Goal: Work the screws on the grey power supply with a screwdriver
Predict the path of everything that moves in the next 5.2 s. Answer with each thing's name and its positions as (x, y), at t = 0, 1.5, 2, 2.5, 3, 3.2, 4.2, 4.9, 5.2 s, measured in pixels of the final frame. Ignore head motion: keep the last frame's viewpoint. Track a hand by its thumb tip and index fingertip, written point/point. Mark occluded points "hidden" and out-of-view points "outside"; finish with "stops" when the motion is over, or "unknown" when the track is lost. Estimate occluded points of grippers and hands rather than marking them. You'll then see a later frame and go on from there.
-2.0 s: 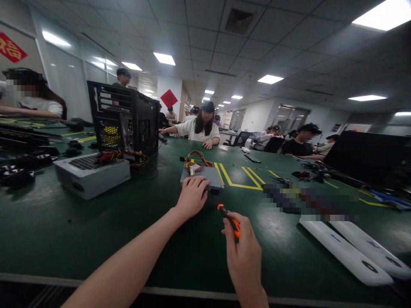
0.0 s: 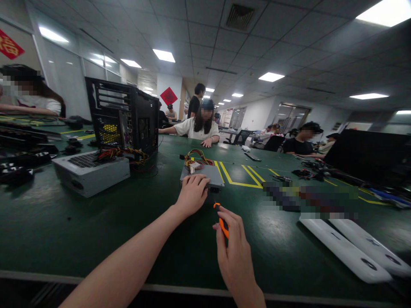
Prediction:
right hand: (223, 226)/(218, 213) (227, 222)/(224, 214) (225, 223)/(225, 213) (220, 227)/(218, 212) (218, 226)/(215, 212) (225, 222)/(223, 211) (222, 226)/(218, 212) (223, 224)/(222, 212) (225, 222)/(226, 213)

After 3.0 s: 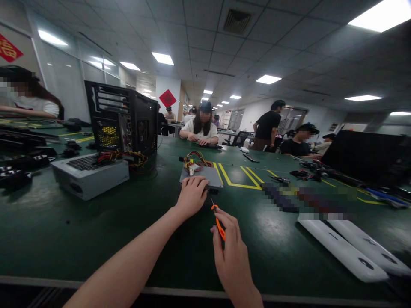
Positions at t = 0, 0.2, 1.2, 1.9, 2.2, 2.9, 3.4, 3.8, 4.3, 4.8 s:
orange and black screwdriver: (218, 217) (225, 216) (220, 218) (222, 217) (225, 217) (227, 217) (224, 216) (221, 218) (222, 219) (226, 216)
right hand: (218, 228)/(215, 214) (225, 224)/(223, 213) (222, 228)/(218, 214) (223, 226)/(222, 214) (225, 224)/(226, 215) (227, 223)/(227, 216) (224, 225)/(224, 214) (222, 226)/(221, 214) (224, 224)/(222, 216) (227, 223)/(226, 217)

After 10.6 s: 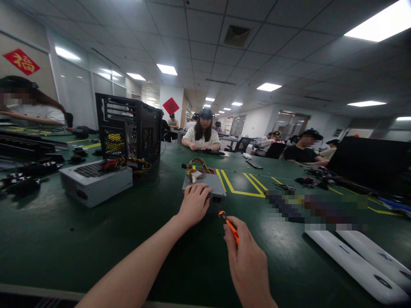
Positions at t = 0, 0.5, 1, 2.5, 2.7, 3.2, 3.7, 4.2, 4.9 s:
orange and black screwdriver: (228, 222) (224, 228) (221, 229) (258, 237) (255, 235) (256, 231) (257, 240) stops
left hand: (208, 199)/(213, 190) (208, 199)/(213, 191) (209, 199)/(213, 190) (220, 225)/(224, 226) (221, 232)/(224, 229) (224, 235)/(224, 232) (221, 208)/(218, 208) (221, 205)/(218, 203) (220, 206)/(218, 202)
right hand: (226, 231)/(225, 221) (225, 236)/(223, 223) (222, 239)/(219, 225) (263, 246)/(262, 236) (261, 242)/(258, 233) (258, 241)/(257, 230) (262, 251)/(260, 240) (260, 252)/(257, 240) (261, 254)/(256, 242)

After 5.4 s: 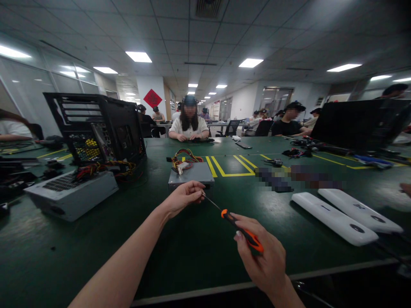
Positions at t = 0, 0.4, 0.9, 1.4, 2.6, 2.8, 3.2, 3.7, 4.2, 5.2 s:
orange and black screwdriver: (236, 223) (237, 223) (239, 222) (239, 217) (234, 214) stops
small screw: (203, 194) (207, 194) (206, 191) (212, 188) (213, 188) stops
left hand: (204, 193)/(204, 188) (201, 187)/(205, 189) (203, 189)/(197, 196) (200, 182)/(193, 196) (208, 198)/(211, 197) (200, 187)/(203, 184) (198, 188)/(202, 185) (207, 200)/(210, 193) (210, 202)/(214, 191) (213, 200)/(214, 190)
right hand: (241, 236)/(235, 226) (242, 234)/(237, 224) (243, 231)/(239, 221) (241, 225)/(238, 214) (237, 223)/(233, 211) stops

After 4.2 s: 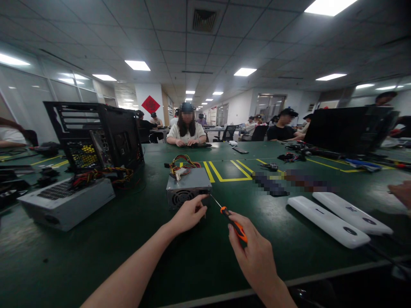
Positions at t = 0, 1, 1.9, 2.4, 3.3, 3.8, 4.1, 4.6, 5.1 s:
orange and black screwdriver: (231, 220) (231, 219) (229, 219) (228, 219) (227, 216) (226, 219) (221, 226) stops
left hand: (207, 207)/(211, 197) (210, 205)/(211, 195) (211, 205)/(212, 195) (211, 205)/(212, 196) (209, 198)/(211, 192) (200, 201)/(203, 187) stops
right hand: (234, 228)/(229, 218) (235, 229)/(228, 219) (233, 229)/(225, 221) (229, 228)/(224, 217) (228, 229)/(221, 220) (229, 233)/(223, 224) (221, 240)/(215, 231) (221, 251)/(215, 233) (223, 247)/(217, 230)

